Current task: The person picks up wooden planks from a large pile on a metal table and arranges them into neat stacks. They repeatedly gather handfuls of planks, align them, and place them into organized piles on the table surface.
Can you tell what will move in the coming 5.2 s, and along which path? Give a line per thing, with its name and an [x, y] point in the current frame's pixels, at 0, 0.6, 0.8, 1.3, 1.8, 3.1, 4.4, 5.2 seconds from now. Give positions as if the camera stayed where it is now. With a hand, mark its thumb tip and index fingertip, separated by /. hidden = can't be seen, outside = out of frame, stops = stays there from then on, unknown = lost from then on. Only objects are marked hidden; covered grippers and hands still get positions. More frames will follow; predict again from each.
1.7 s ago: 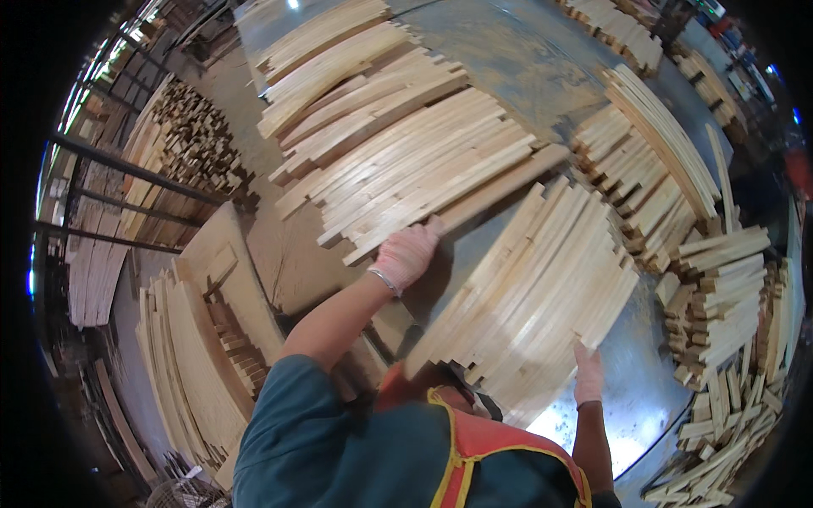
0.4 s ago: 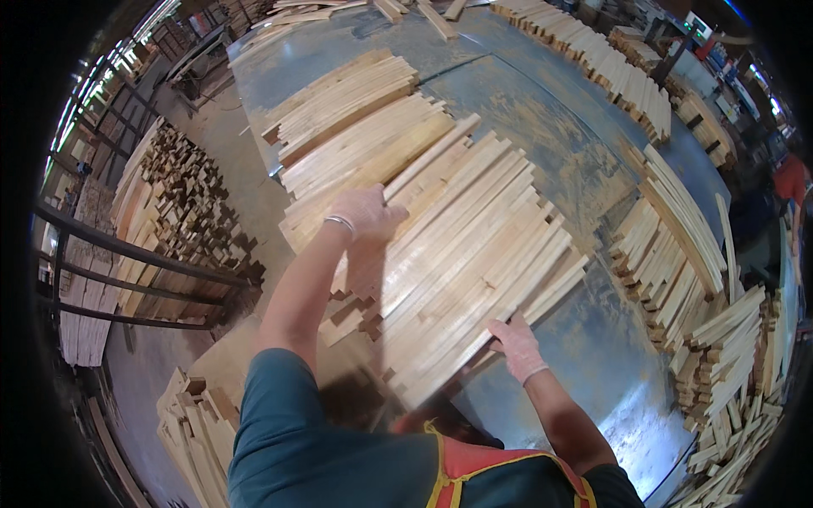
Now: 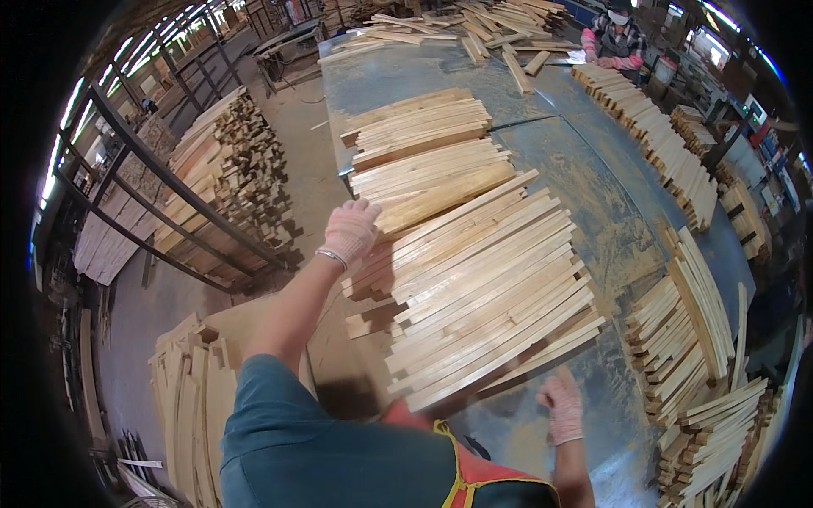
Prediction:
left hand: [373, 229]/[376, 209] [408, 172]/[401, 170] [411, 172]/[401, 173] [464, 211]/[473, 175] [544, 452]/[579, 433] outside outside outside
right hand: [550, 381]/[556, 383] [512, 396]/[507, 395] [500, 389]/[501, 387] [484, 405]/[497, 399] outside outside outside outside

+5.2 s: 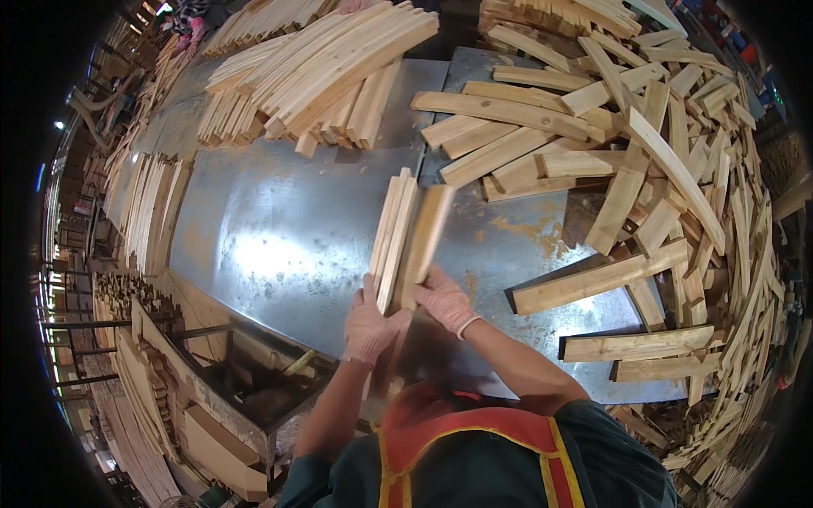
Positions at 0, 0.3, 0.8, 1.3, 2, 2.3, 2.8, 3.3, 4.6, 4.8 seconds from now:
bundle of curved planks: [391, 248] [394, 253] [381, 260] [340, 274] [309, 291] stops
yellowish wooden plank: [426, 248] [418, 260] [399, 260] [352, 274] [328, 294] [328, 294] [328, 294] [328, 294] hidden hidden
brownish wooden plank: [626, 184] [632, 160] [506, 254] hidden hidden hidden hidden hidden hidden hidden
pale curved plank: [680, 175] [680, 175] [680, 175] [680, 175] [643, 167] [579, 207] [451, 231] [372, 255] [332, 287] hidden
narrow wooden plank: hidden hidden hidden hidden hidden hidden hidden hidden [391, 275] [361, 280]
left hand: [403, 313]/[361, 276] [410, 323]/[372, 285] [384, 335]/[361, 297] [344, 322]/[316, 291] [419, 389]/[403, 359] [442, 372]/[429, 342] [434, 320]/[447, 302] [363, 326]/[347, 299] [357, 341]/[341, 317] [350, 350]/[334, 322]
right hand: [420, 284]/[425, 272] [596, 208]/[632, 192] [472, 330]/[479, 308] [471, 338]/[479, 315] [668, 180]/[681, 157] [631, 268]/[641, 232] [442, 290]/[457, 264] [479, 302]/[490, 278] [370, 311]/[392, 302] [349, 335]/[362, 316]

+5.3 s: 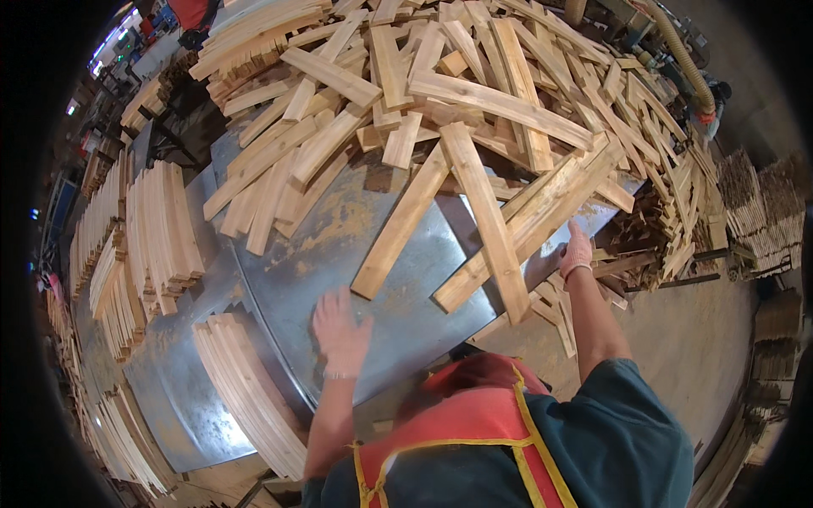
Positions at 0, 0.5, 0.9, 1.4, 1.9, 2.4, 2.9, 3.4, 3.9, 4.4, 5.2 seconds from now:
golden wooden plank: [400, 222] [400, 222] [400, 222] [364, 258] [389, 282] [270, 397] hidden hidden hidden hidden hidden
long curved plank: [486, 218] [400, 261] [270, 390] [276, 394] [276, 394] hidden hidden hidden hidden hidden hidden
knotty wooden plank: [514, 235] [514, 235] [403, 261] [434, 282] [412, 276] [340, 354] [280, 388] hidden hidden hidden hidden
pale curved plank: [502, 105] [502, 105] [502, 105] [502, 105] [502, 105] [502, 105] [502, 105] [395, 128] [371, 250] [283, 381] [286, 382]
orange-tinted cracked plank: hidden hidden [491, 130] [491, 130] [491, 130] [491, 130] [491, 130] [491, 130] [490, 130] [410, 272] [336, 342]
yellowish wooden plank: hidden [540, 190] [540, 190] [540, 190] [540, 190] [540, 190] [540, 190] [540, 190] [540, 190] [540, 190] [466, 283]
left hand: [368, 321]/[340, 291] [357, 346]/[331, 317] [313, 434]/[286, 427] [355, 349]/[320, 323] [400, 362]/[365, 335] [325, 403]/[293, 400] [266, 444]/[252, 451] [371, 342]/[347, 322] [386, 352]/[380, 350] [353, 393]/[316, 384] [366, 387]/[374, 368]
right hand: [571, 219]/[575, 218] [487, 222]/[488, 221] [393, 293]/[391, 278] [418, 338]/[422, 337] [410, 326]/[406, 320] [332, 355]/[331, 328] [292, 348]/[291, 314] [410, 187]/[414, 157] [488, 137]/[486, 139] [412, 288]/[411, 274] [473, 282]/[463, 282]

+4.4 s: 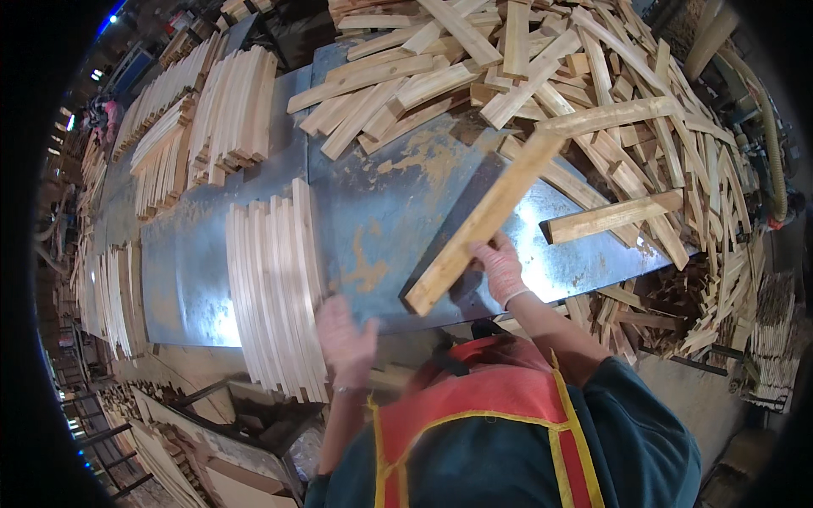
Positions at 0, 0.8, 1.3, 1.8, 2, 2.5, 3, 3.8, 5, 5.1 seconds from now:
orange-tinted cracked plank: [486, 222] [393, 253] [268, 290] [451, 136] hidden hidden hidden hidden hidden hidden
yellowish wooden plank: [614, 216] [522, 262] [320, 238] [312, 288] [312, 288] [312, 288] hidden hidden hidden hidden
light wooden plank: hidden hidden hidden hidden hidden [535, 190] [349, 262] [352, 275] hidden hidden
tan wooden plank: hidden hidden hidden [606, 186] [606, 186] [606, 186] [534, 213] [480, 265] [334, 299] hidden
pinkish wooden plank: hidden hidden hidden hidden hidden hidden hidden hidden [488, 268] [472, 283]
left hand: [369, 321]/[338, 298] [390, 316]/[403, 303] [329, 345]/[328, 308] [413, 319]/[399, 300] [455, 312]/[441, 291] [478, 273]/[456, 233] [350, 335]/[328, 310] [472, 278]/[451, 255] [456, 306]/[438, 297] [443, 327]/[430, 323]
right hand: [472, 244]/[474, 232] [526, 264]/[516, 262] [337, 313]/[338, 304] [450, 171]/[452, 163] [555, 44]/[542, 36] [515, 235]/[499, 195] [560, 220]/[549, 196] [591, 261]/[607, 238] [483, 278]/[461, 258] [509, 240]/[493, 203]

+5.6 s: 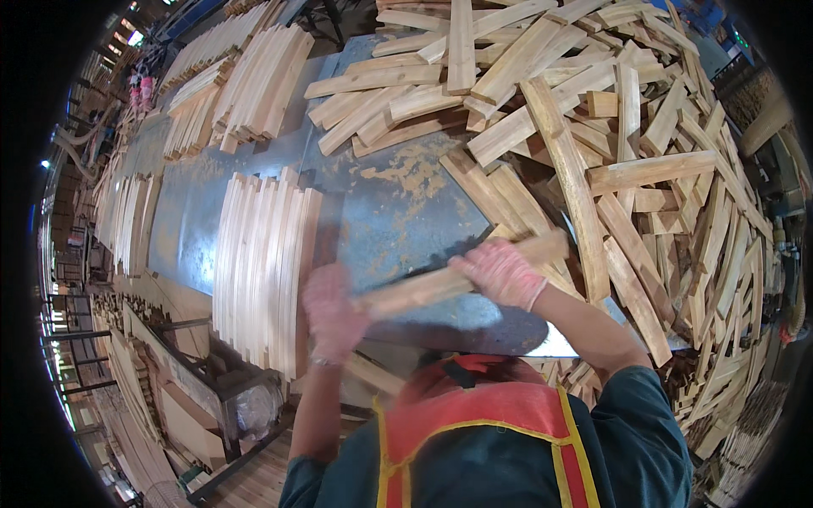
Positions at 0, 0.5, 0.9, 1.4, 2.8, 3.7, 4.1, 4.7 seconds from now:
tan wooden plank: [451, 279] [304, 272] [304, 288] hidden hidden hidden hidden hidden
yellowish curved plank: [572, 184] [554, 165] [405, 244] [320, 274] hidden hidden hidden hidden
golden wooden plank: [571, 288] [571, 288] [571, 288] [543, 296] [326, 280] hidden hidden hidden
narrow wooden plank: hidden hidden hidden hidden [652, 309] [328, 274] hidden hidden
light wooden plank: hidden hidden hidden hidden [657, 183] [550, 218] [420, 268] [341, 282]
pair of tan planks: hidden [530, 245] [530, 245] [530, 245] [530, 245] [530, 245] [530, 245] [475, 254]
left hand: [366, 307]/[344, 274] [314, 307]/[294, 288] [436, 316]/[414, 280] [341, 301]/[316, 269] [331, 325]/[311, 299] [345, 311]/[322, 286] [399, 336]/[389, 324] [436, 324]/[408, 288]
right hand: [474, 276]/[461, 255] [559, 191]/[570, 156] [435, 244]/[455, 208] [542, 310]/[544, 285] [637, 315]/[661, 313] [564, 224]/[551, 208] [488, 284]/[490, 246] [501, 296]/[509, 260]

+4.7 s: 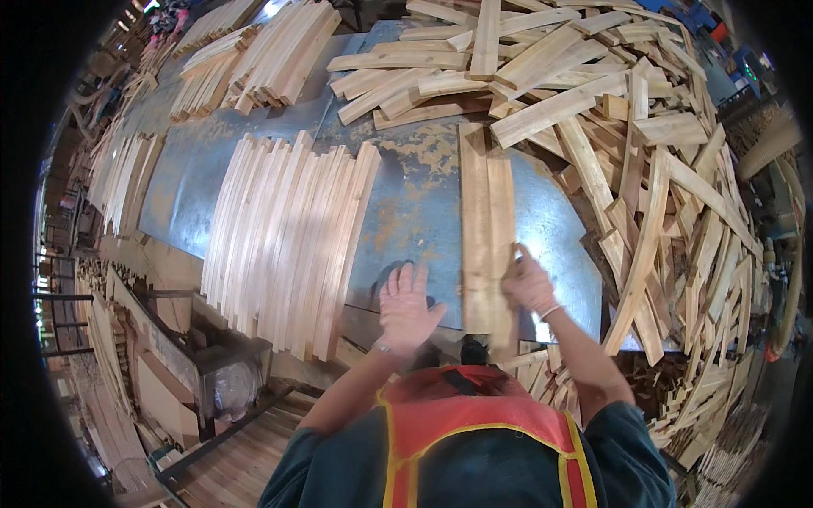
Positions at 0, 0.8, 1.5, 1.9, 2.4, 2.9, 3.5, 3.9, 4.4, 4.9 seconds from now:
pair of tan planks: [486, 235] [373, 222] [351, 256] hidden hidden hidden hidden hidden hidden hidden
narrow wooden plank: hidden hidden [555, 257] [449, 224] [381, 230] hidden hidden hidden hidden hidden
light curved plank: hidden hidden [669, 256] [694, 209] [478, 231] [373, 242] hidden hidden hidden hidden
light wooden plank: hidden hidden hidden hidden hidden [575, 115] [458, 229] [391, 237] [391, 261] [439, 240]
long curved plank: hidden hidden hidden hidden hidden hidden [581, 152] [531, 203] [410, 264] [451, 237]
left hand: [441, 301]/[417, 262] [380, 292]/[363, 269] [470, 328]/[466, 283] [411, 301]/[404, 265] [400, 312]/[376, 278] [393, 310]/[382, 275] [434, 299]/[419, 266] [387, 312]/[374, 281] [302, 334]/[314, 335] [367, 252]/[344, 258]
right hand: [507, 281]/[517, 247] [399, 263]/[399, 246] [536, 294]/[561, 274] [655, 259]/[669, 231] [462, 229]/[473, 224] [534, 137]/[527, 136] [581, 174]/[598, 148] [515, 180]/[516, 167] [410, 234]/[416, 227] [432, 220]/[449, 216]

